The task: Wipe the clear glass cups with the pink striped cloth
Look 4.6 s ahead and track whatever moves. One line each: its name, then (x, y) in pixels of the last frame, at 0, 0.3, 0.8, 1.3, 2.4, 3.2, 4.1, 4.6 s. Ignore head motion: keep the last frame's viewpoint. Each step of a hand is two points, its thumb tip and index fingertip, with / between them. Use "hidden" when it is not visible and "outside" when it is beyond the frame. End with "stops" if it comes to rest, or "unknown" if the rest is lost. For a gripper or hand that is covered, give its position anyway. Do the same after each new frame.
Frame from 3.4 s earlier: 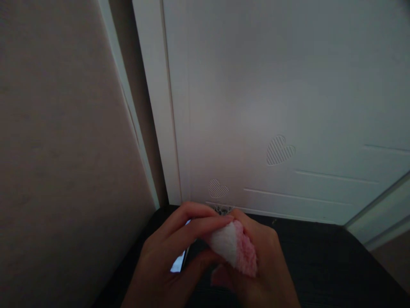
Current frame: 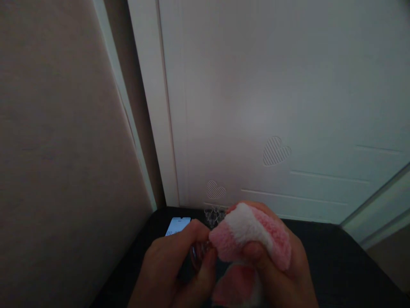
pink and white striped cloth: (247, 240) (240, 243) (235, 247) (238, 247) (236, 260) (238, 245) (246, 247) (253, 247)
small clear stemmed glass: (201, 254) (195, 253) (191, 244) (194, 240) hidden (194, 242) (193, 246) (207, 242)
left hand: (209, 247)/(211, 265) (206, 245)/(203, 264) (208, 240)/(210, 240) (206, 234)/(215, 234) (230, 266)/(243, 237) (206, 241)/(216, 233) (204, 247)/(210, 232) (206, 250)/(211, 232)
right hand: (226, 245)/(230, 223) (210, 256)/(221, 246) (207, 256)/(226, 263) (217, 254)/(220, 255) (222, 254)/(213, 264) (224, 251)/(231, 259) (219, 253)/(230, 259) (212, 265)/(233, 259)

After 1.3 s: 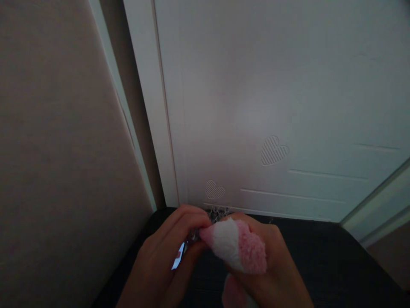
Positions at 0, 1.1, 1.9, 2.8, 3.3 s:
pink and white striped cloth: (236, 246) (234, 259) (236, 244) (244, 246) (250, 246)
small clear stemmed glass: (192, 240) hidden (192, 242) (191, 246) (205, 242)
left hand: (204, 234)/(214, 234) (228, 265)/(240, 236) (204, 241)/(214, 233) (202, 246)/(207, 232) (205, 250)/(208, 232)
right hand: (215, 253)/(218, 254) (221, 254)/(212, 264) (222, 251)/(229, 258) (217, 253)/(229, 258) (210, 264)/(231, 258)

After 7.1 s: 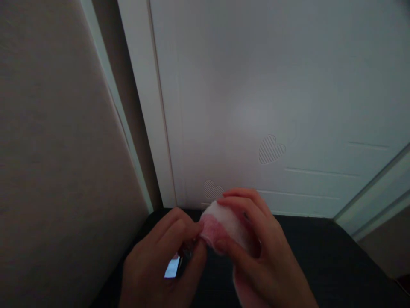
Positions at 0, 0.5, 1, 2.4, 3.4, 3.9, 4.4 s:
pink and white striped cloth: (225, 231) (218, 238) (206, 277) (216, 255) (224, 259) (215, 248) (201, 240)
small clear stemmed glass: (190, 246) (190, 241) (198, 231) (226, 223) (246, 231) (249, 227) (241, 231)
left hand: (198, 236)/(206, 239) (202, 231)/(201, 237) (203, 231)/(204, 239) (221, 239)/(223, 243) (233, 261)/(234, 257) (225, 247)/(223, 236) (212, 244)/(207, 214)
right hand: (219, 240)/(218, 205) (212, 245)/(201, 226) (205, 244)/(201, 247) (216, 235)/(215, 212) (242, 230)/(238, 219) (251, 230)/(249, 211) (241, 246)/(245, 224)

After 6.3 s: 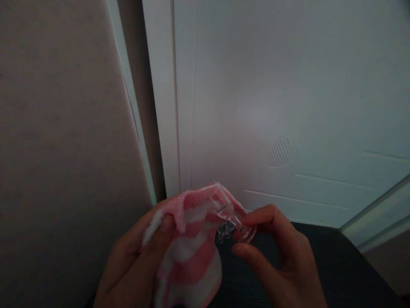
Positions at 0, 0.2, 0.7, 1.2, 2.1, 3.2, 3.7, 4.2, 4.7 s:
pink and white striped cloth: (189, 248) (183, 245) (184, 244) (193, 238) (193, 240) (191, 248) (205, 241) (201, 241) (203, 238)
small clear stemmed glass: (231, 216) (228, 214) (224, 229) (227, 218) (230, 217) (238, 218) (237, 220) (227, 228) (225, 225)
left hand: (177, 210)/(187, 200) (168, 206)/(177, 198) (180, 199)/(185, 190) (189, 208)/(205, 203) (188, 207)/(194, 200) (197, 194)/(206, 186) (201, 208)/(208, 207) (206, 208)/(209, 202) (206, 212)/(208, 195)
right hand: (232, 242)/(240, 236) (233, 242)/(241, 238) (232, 259)/(241, 246) (231, 243)/(239, 239) (238, 235)/(239, 237) (249, 236)/(250, 249) (247, 241)/(248, 251) (232, 251)/(235, 251) (228, 253)/(234, 247)

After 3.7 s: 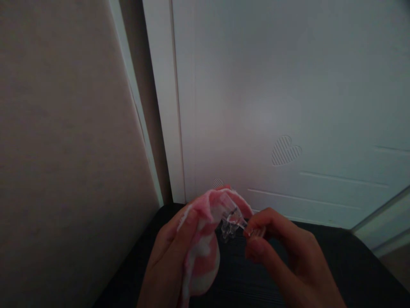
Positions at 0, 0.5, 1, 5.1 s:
pink and white striped cloth: (205, 235) (201, 235) (203, 233) (207, 254)
small clear stemmed glass: (236, 216) (226, 224) (224, 221) (238, 223)
left hand: (201, 204)/(209, 203) (205, 204)/(209, 199) (205, 208)/(209, 193) (206, 215)/(215, 203)
right hand: (246, 237)/(247, 246) (231, 245)/(233, 245) (226, 248)/(233, 241) (249, 246)/(250, 236)

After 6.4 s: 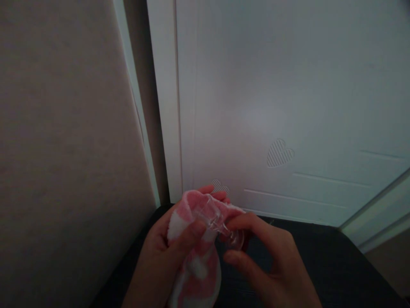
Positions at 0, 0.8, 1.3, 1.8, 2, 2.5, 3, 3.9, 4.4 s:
pink and white striped cloth: (197, 252) (183, 246) (201, 238) (210, 246) (210, 245) (219, 250) (228, 245) (229, 254) (222, 262)
small clear stemmed glass: (217, 222) (211, 224) (210, 221) (219, 222) (219, 217) (235, 213) (246, 218) (241, 224) (230, 219)
left hand: (207, 212)/(206, 191) (174, 216)/(182, 198) (212, 226)/(196, 190) (222, 232)/(207, 198) (225, 228)/(214, 207) (227, 227)/(230, 210) (225, 238)/(237, 215) (236, 227)/(239, 216) (233, 229)/(232, 210)
right hand: (225, 257)/(226, 243) (208, 253)/(218, 244) (214, 251)/(215, 242) (225, 250)/(227, 230) (221, 253)/(227, 233) (258, 226)/(254, 224) (235, 238)/(240, 211) (233, 237)/(235, 225) (234, 231)/(237, 220)

